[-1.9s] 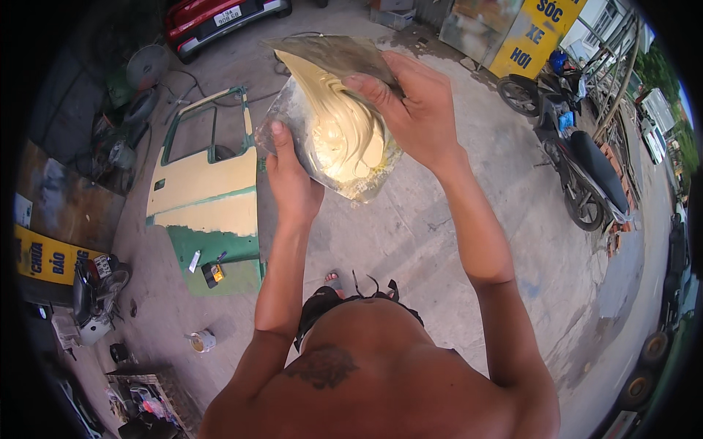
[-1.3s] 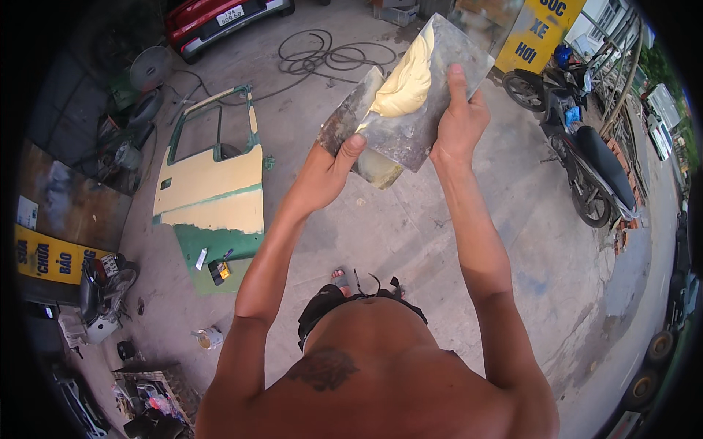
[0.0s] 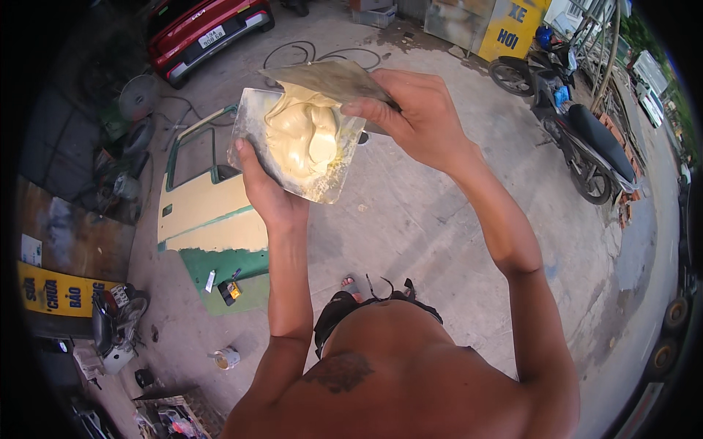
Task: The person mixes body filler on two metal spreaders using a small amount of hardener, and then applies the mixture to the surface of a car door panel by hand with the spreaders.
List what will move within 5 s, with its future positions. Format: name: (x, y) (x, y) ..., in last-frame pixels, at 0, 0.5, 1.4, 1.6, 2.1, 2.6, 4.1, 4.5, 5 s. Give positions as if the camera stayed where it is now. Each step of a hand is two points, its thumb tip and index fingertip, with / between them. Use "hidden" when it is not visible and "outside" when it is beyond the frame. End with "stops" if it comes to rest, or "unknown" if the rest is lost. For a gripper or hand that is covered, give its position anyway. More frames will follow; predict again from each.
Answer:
small metal spreader with yellow filler: (298, 143) (349, 146) (306, 156) (331, 170) (391, 216) (341, 197) (217, 116) (236, 103) (226, 84)
large rectangular metal spreader: (330, 83) (409, 100) (384, 164) (404, 128) (380, 140) (404, 110) (234, 43) (248, 58) (230, 65)
left hand: (241, 139)/(269, 111) (345, 153)/(332, 130) (264, 153)/(284, 132) (312, 158)/(329, 149) (351, 187)/(367, 179) (291, 195)/(302, 179) (184, 124)/(195, 118) (205, 108)/(221, 102) (201, 93)/(215, 86)
right hand: (356, 113)/(357, 86) (444, 69)/(432, 68) (388, 133)/(379, 132) (411, 103)/(389, 115) (377, 141)/(361, 152) (426, 100)/(411, 96) (243, 26)/(241, 30) (247, 45)/(240, 58) (237, 77)/(232, 88)

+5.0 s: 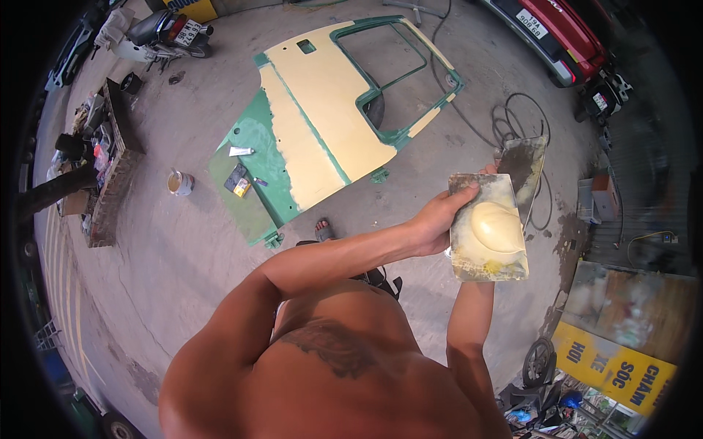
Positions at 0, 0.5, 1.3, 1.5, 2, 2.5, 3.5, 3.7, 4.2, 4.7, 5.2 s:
small metal spreader with yellow filler: (488, 227) (471, 116) (351, 77) (341, 97) (343, 68) (386, 6) (370, 12) (368, 8) (452, 3) outside outside
large rectangular metal spreader: (523, 173) (517, 143) (537, 148) (525, 124) (493, 223) (538, 160) outside outside outside outside outside
left hand: (471, 174)/(486, 184) (448, 81)/(456, 91) (326, 90)/(342, 73) (320, 117)/(332, 94) (324, 71)/(326, 67) (375, 1)/(375, 4) (379, 10)/(361, 14) (385, 8)/(366, 11) outside/(460, 7) outside outside
right hand: (502, 195)/(485, 180) (541, 145)/(537, 139) (550, 142)/(541, 139) (540, 121)/(528, 117) (490, 212)/(490, 224) (537, 149)/(526, 151) outside outside outside outside outside/(384, 6)

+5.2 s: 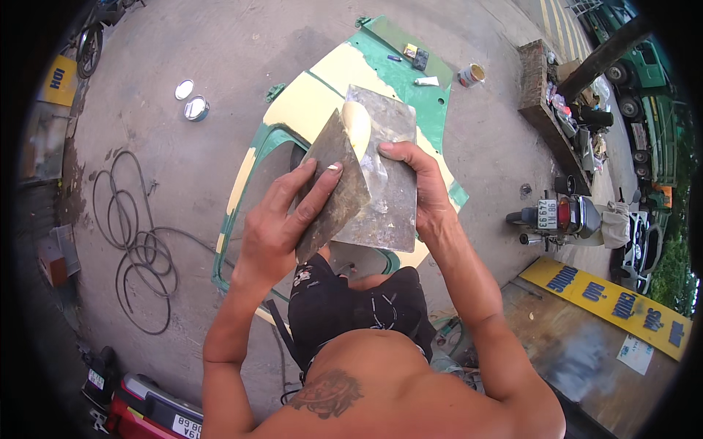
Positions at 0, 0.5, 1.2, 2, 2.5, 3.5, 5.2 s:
small metal spreader with yellow filler: (331, 184) (341, 181) (386, 200) (368, 186) (377, 193) (395, 215) (348, 189)
large rectangular metal spreader: (379, 170) (375, 76) (299, 91) (298, 86) (308, 102) (399, 174) (282, 103)
left hand: (326, 219)/(335, 171) (319, 175)/(338, 181) (370, 185)/(388, 200) (354, 171)/(374, 181) (361, 179)/(379, 186) (380, 199)/(390, 207) (331, 178)/(352, 186)
right hand: (388, 146)/(371, 142) (381, 65)/(374, 63) (300, 88)/(286, 96) (298, 84)/(285, 92) (308, 98)/(300, 104) (404, 175)/(386, 177) (286, 99)/(271, 109)

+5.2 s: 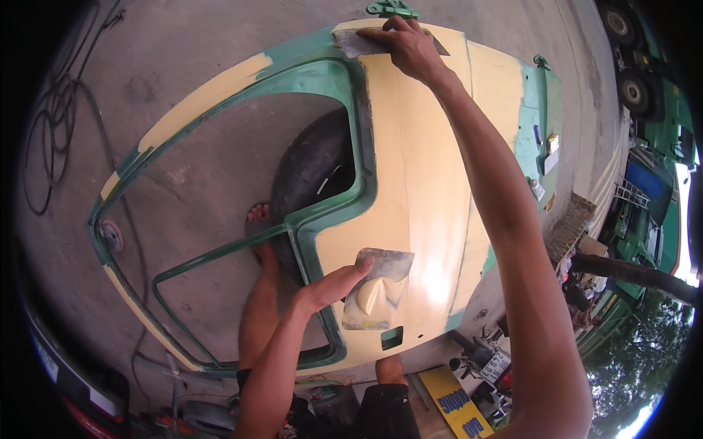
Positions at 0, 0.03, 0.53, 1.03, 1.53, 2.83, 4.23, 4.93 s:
small metal spreader with yellow filler: (377, 289) (377, 289) (382, 286) (381, 285) (383, 283) (385, 286) (384, 310) (383, 308)
large rectangular metal spreader: (390, 43) (392, 47) (397, 40) (395, 66) (386, 51) (394, 56) (393, 50) (393, 73)
left hand: (370, 257)/(377, 271) (370, 256)/(377, 271) (375, 251)/(381, 269) (375, 253)/(382, 269) (377, 252)/(385, 269) (382, 255)/(389, 273) (392, 285)/(392, 299) (390, 283)/(389, 303)
right hand: (402, 44)/(365, 31) (403, 46)/(366, 34) (402, 37)/(366, 30) (405, 65)/(368, 55) (394, 52)/(353, 41) (402, 57)/(366, 42) (402, 52)/(366, 36) (399, 71)/(369, 58)

